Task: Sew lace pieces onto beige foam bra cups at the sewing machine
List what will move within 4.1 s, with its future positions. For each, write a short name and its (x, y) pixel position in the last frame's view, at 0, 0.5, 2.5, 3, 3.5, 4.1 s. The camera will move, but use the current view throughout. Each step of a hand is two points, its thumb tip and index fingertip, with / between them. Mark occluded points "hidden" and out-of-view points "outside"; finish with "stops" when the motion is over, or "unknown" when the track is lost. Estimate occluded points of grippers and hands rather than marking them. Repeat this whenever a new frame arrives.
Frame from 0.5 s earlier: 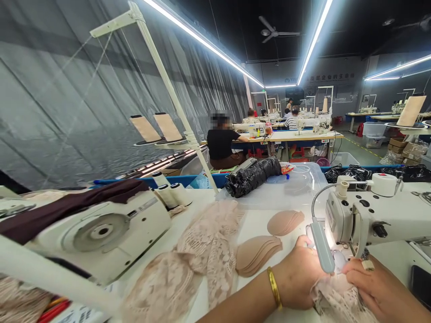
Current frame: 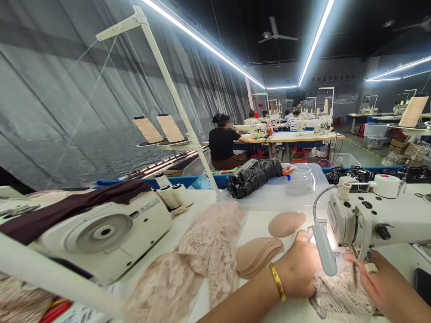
beige foam bra cup with lace: (340, 287) (333, 283) (336, 278) (336, 277) (335, 276) (330, 268)
right hand: (363, 270)/(347, 270) (357, 288)/(341, 272) (348, 276)/(337, 260) (352, 273)/(344, 262) (352, 273)/(344, 263) (356, 279)/(346, 268)

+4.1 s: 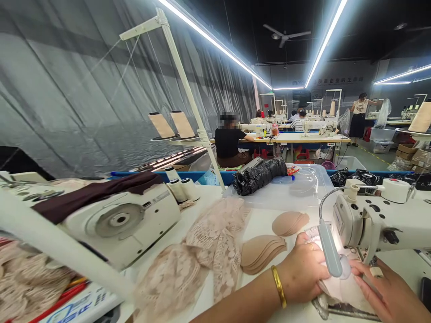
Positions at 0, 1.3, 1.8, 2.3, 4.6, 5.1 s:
beige foam bra cup with lace: (335, 269) (316, 237) (313, 233) stops
pale pink lace piece: (172, 281) (172, 281) (191, 280) outside outside outside
beige foam bra cup: (261, 252) (261, 252) (261, 252) (261, 252) outside outside
left hand: (326, 283)/(322, 282) (331, 284)/(326, 281) (243, 292)/(232, 275) outside (303, 300)/(305, 281) outside

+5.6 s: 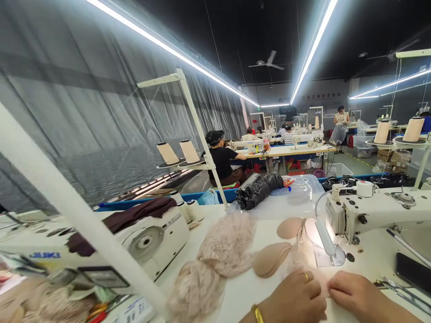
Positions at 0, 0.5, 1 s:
pale pink lace piece: (313, 272) (320, 263) (322, 264)
beige foam bra cup: (323, 283) (332, 271) (334, 271)
left hand: (325, 311)/(313, 307) (325, 285)/(322, 290) (329, 282)/(326, 286)
right hand: (331, 291)/(327, 300) (350, 279)/(335, 284) (352, 279)/(346, 292)

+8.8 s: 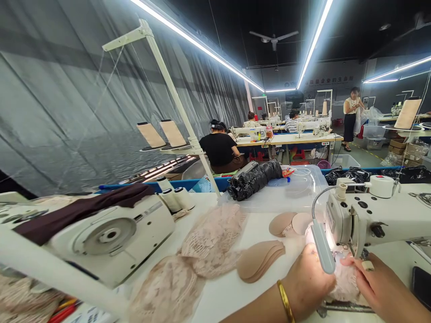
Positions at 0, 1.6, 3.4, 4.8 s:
pale pink lace piece: (342, 283) (329, 270) (338, 281) (337, 279)
beige foam bra cup: (337, 274) (315, 248) (317, 250) (315, 244)
right hand: (357, 269)/(343, 264) (355, 285)/(333, 276) (363, 278)/(337, 267) (358, 270)/(346, 258)

